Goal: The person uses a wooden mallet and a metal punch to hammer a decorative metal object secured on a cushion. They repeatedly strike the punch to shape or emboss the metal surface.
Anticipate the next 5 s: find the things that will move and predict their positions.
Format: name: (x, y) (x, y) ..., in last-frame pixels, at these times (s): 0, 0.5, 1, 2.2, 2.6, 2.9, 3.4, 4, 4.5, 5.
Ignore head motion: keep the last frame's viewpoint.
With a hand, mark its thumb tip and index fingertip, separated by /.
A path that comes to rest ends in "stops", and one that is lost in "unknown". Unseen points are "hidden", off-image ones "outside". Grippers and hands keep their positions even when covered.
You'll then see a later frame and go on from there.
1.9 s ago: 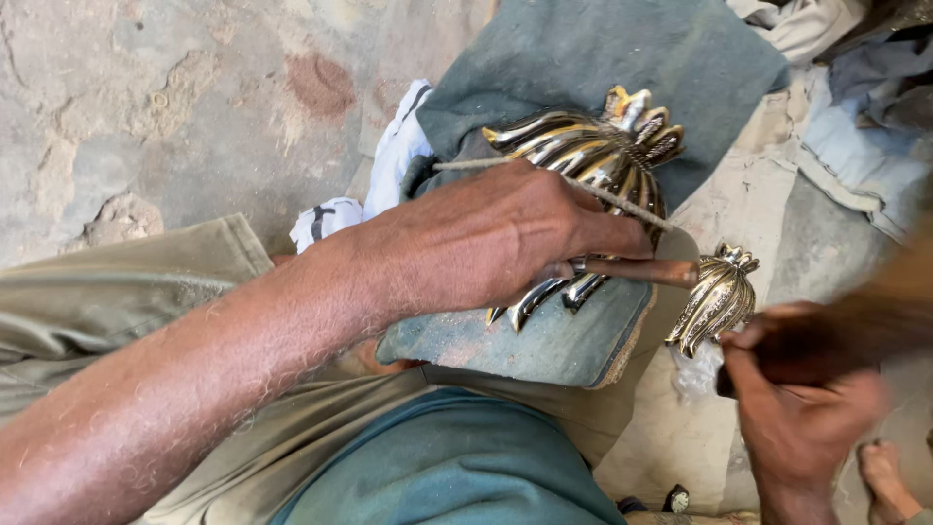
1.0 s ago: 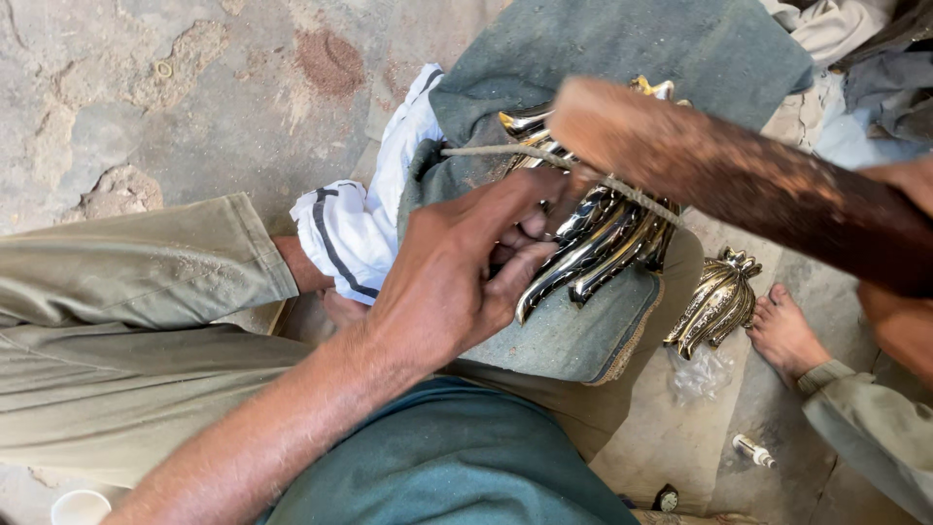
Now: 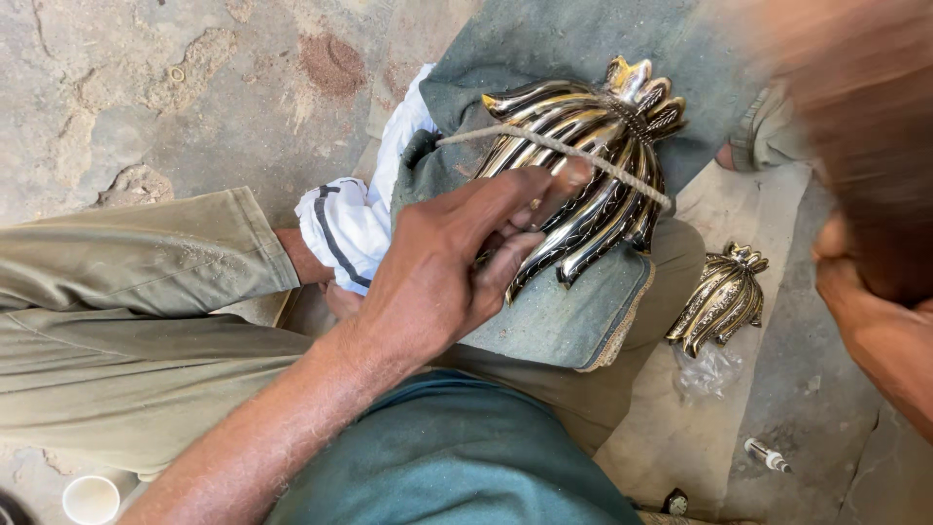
wooden mallet stick: (867, 131) (842, 314) (801, 324) (879, 288) (780, 178) (885, 109) (779, 37) (855, 57) (686, 97) (871, 149)
metal punch with brown handle: (554, 197) (607, 215) (618, 259) (577, 173) (574, 184) (562, 180) (491, 172) (471, 182) (484, 179) (558, 196)
left hand: (531, 243)/(547, 174) (543, 248)/(595, 198) (560, 224)/(687, 250) (531, 234)/(575, 156) (531, 233)/(570, 163) (523, 231)/(554, 167) (506, 230)/(485, 174) (505, 224)/(473, 184) (513, 221)/(486, 175) (526, 248)/(553, 185)
right hand: (810, 294)/(775, 286) (741, 324)/(767, 313) (681, 343)/(704, 332) (792, 288)/(817, 259) (805, 271)/(818, 231) (826, 241)/(834, 216) (814, 118)/(816, 100) (870, 156)/(846, 129) (841, 155)/(821, 164) (747, 273)/(775, 214)

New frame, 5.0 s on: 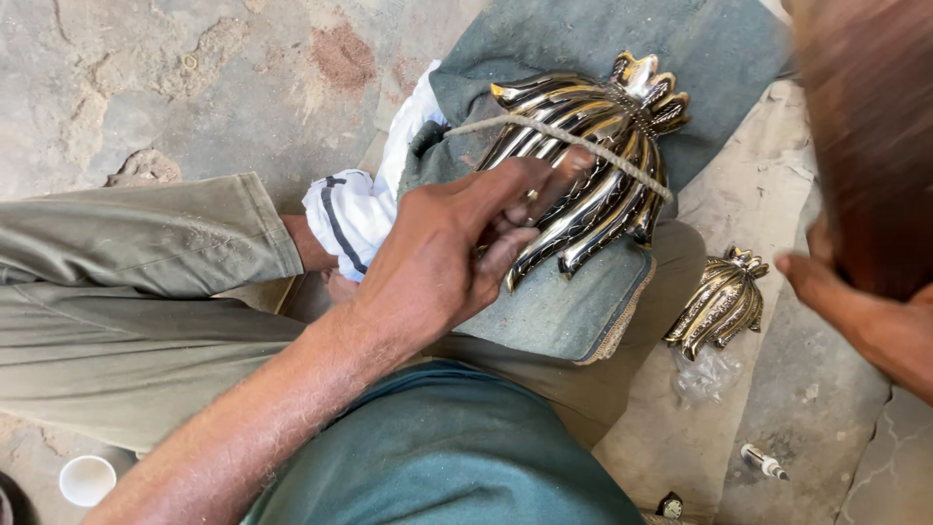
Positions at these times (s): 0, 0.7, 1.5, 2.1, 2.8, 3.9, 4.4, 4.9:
wooden mallet stick: (872, 146) (838, 309) (709, 362) (814, 332) (712, 127) (913, 116) (732, 135) (828, 105)
metal punch with brown handle: (554, 187) (592, 230) (607, 282) (521, 169) (477, 178) (514, 180) (485, 172) (498, 152)
left hand: (522, 240)/(548, 175) (536, 260)/(629, 206) (584, 250)/(619, 259) (514, 230)/(520, 173) (495, 236)/(468, 190) (496, 240)/(506, 171) (497, 233)/(477, 191) (504, 207)/(497, 174)
right hand: (745, 270)/(775, 211) (744, 350)/(769, 347) (637, 391)/(663, 384) (727, 331)/(768, 306) (789, 132)/(823, 108) (846, 273)/(838, 270) (822, 228)/(842, 207) (802, 250)/(853, 184)

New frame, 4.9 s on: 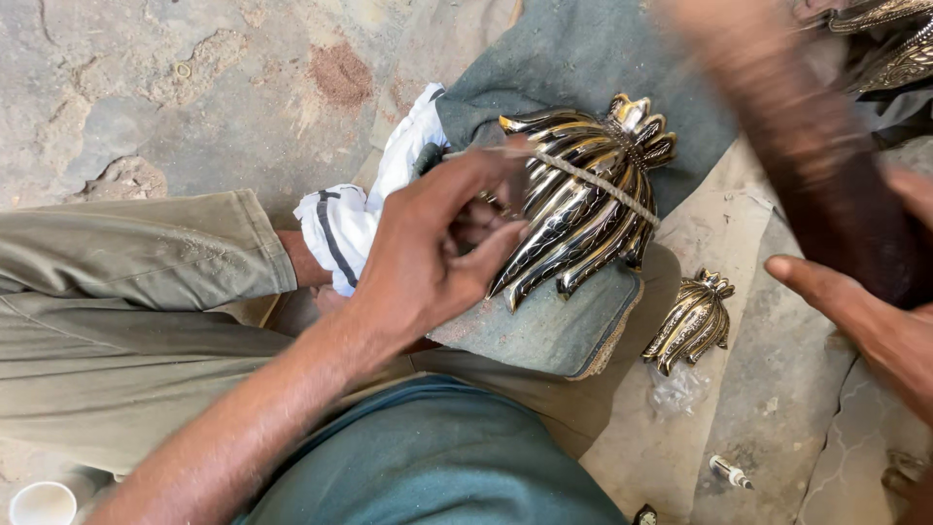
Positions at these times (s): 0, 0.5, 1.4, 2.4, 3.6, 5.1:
wooden mallet stick: (802, 146) (821, 326) (762, 152) (611, 341) (616, 322) (614, 361)
metal punch with brown handle: (515, 178) (618, 217) (562, 165) hidden (490, 356) (493, 235)
large brass tulip-shaped ornament: (583, 194) (583, 194) (583, 194) (583, 194) (583, 194) (645, 213)
thin rope strap: (571, 171) (571, 171) (571, 171) (571, 171) (571, 171) (606, 212)
left hand: (518, 229)/(513, 198) (577, 243)/(661, 190) (530, 213)/(568, 149) (564, 467)/(550, 447) (493, 345)/(515, 254) (516, 223)/(512, 172)
right hand: (781, 274)/(823, 216) (707, 387)/(769, 351) (804, 254)/(801, 172) (595, 338)/(618, 300) (594, 322)/(603, 300) (658, 235)/(684, 201)

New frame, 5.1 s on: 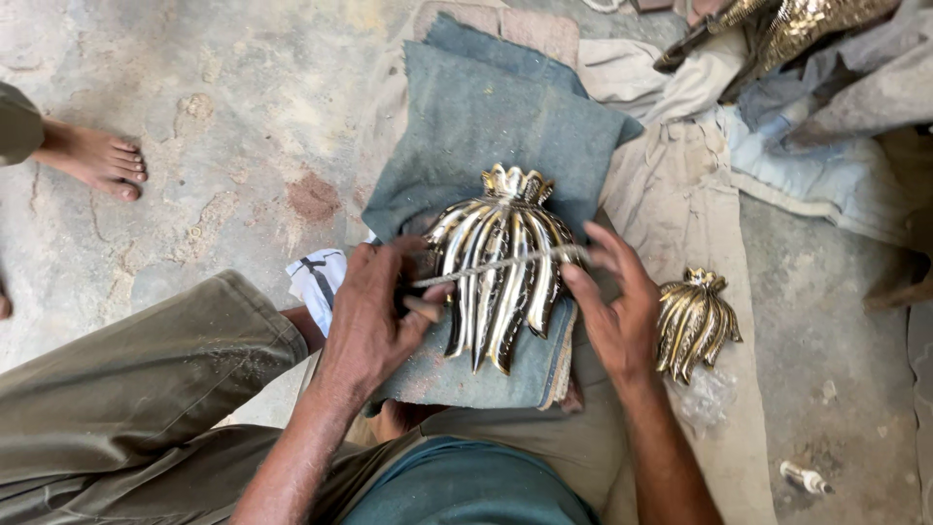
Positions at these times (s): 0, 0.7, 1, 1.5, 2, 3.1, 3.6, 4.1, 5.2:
wooden mallet stick: (573, 394) (573, 394) (599, 379) (637, 359) (668, 342) (773, 302) (698, 329) (685, 334) (659, 355)
metal punch with brown handle: (420, 306) (437, 358) (388, 320) (465, 152) (532, 150) (568, 171) (374, 262) (440, 207) (492, 138)
large brass tulip-shaped ornament: (500, 262) (501, 258) (524, 262) (495, 262) stops
thin rope strap: (499, 264) (509, 315) (449, 309) stops
left hand: (437, 291)/(423, 250) (461, 338)/(464, 308) (381, 325)/(392, 280) (476, 184)/(470, 185) (508, 202)/(523, 165) (516, 207)/(557, 166) (390, 273)/(375, 288) (434, 244)/(438, 239) (463, 173)/(479, 152)
right hand: (576, 267)/(596, 229) (597, 270)/(607, 236) (610, 288)/(626, 260) (557, 278)/(572, 235) (650, 354)/(659, 332) (741, 296)/(784, 247) (658, 398)/(674, 366) (640, 384)/(650, 361) (628, 388)/(634, 359)

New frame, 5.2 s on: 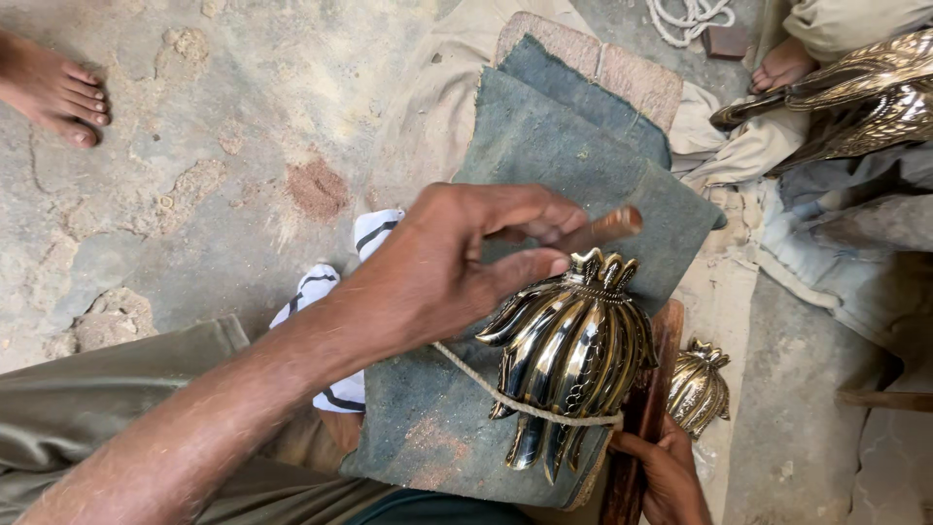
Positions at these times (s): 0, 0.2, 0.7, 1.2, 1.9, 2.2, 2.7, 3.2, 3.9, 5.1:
wooden mallet stick: (646, 408) (712, 395) (841, 400) (871, 371) (847, 368) (771, 355) (890, 280) (769, 117) (925, 200) (813, 465)
metal punch with brown handle: (595, 235) (595, 212) (658, 272) (670, 295) (665, 318) (656, 306) (632, 260) (554, 216) (562, 202) (651, 343)
left hand: (552, 269)/(571, 243) (586, 248)/(589, 231) (603, 304)/(654, 263) (595, 309)/(653, 288) (586, 328)/(657, 312) (591, 319)/(647, 305) (572, 299)/(616, 265) (544, 284)/(552, 240) (546, 259)/(553, 216) (602, 341)/(638, 341)
right hand: (612, 436)/(619, 405) (674, 438)/(688, 397) (732, 441)/(770, 390) (747, 419)/(790, 379) (731, 422)/(772, 395) (737, 427)/(773, 388) (775, 371)/(799, 316) (802, 246)/(781, 185) (812, 316)/(851, 249) (683, 468)/(708, 460)

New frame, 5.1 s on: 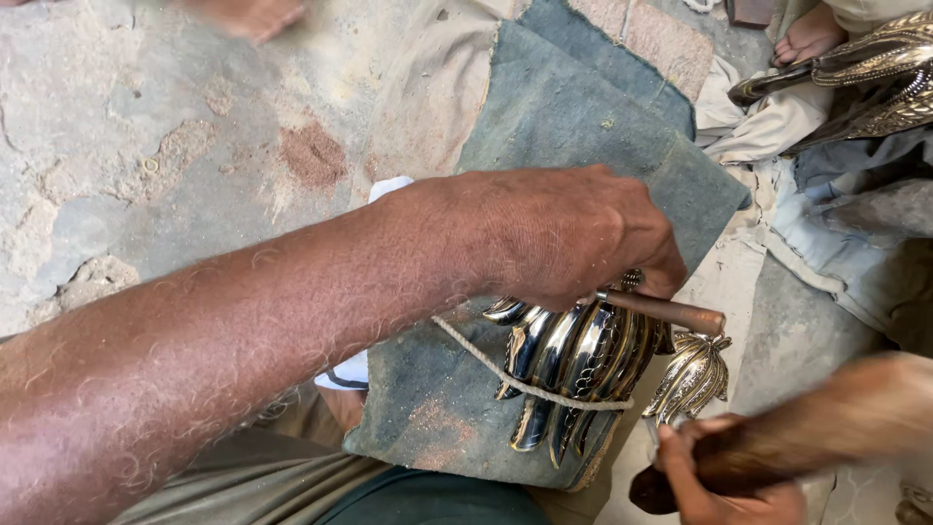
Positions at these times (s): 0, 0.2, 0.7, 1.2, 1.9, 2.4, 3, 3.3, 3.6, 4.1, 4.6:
wooden mallet stick: (795, 433) (796, 402) (782, 286) (775, 133) (744, 113) (855, 372) (809, 404) (823, 446) (818, 479) (872, 456) (844, 144)
metal punch with brown handle: (659, 309) (655, 301) (638, 233) (572, 179) (530, 173) (648, 236) (660, 309) (657, 326) (649, 309) (628, 223) (593, 197)
left hand: (610, 306)/(645, 308) (619, 286)/(689, 289) (569, 257)/(634, 225) (551, 243)/(569, 197) (534, 236)/(522, 192) (582, 255)/(636, 218) (627, 281)/(673, 286) (643, 299)/(676, 291) (603, 298)/(653, 296) (571, 272)/(617, 217) (551, 256)/(585, 200)
right hand: (670, 436)/(695, 428) (688, 427)/(716, 417) (766, 369)/(805, 316) (816, 258)/(812, 177) (814, 169)/(835, 134) (776, 374)/(835, 293) (683, 434)/(712, 428) (679, 432)/(708, 429) (707, 448)/(743, 436) (857, 384)/(887, 395) (863, 294)/(878, 266)

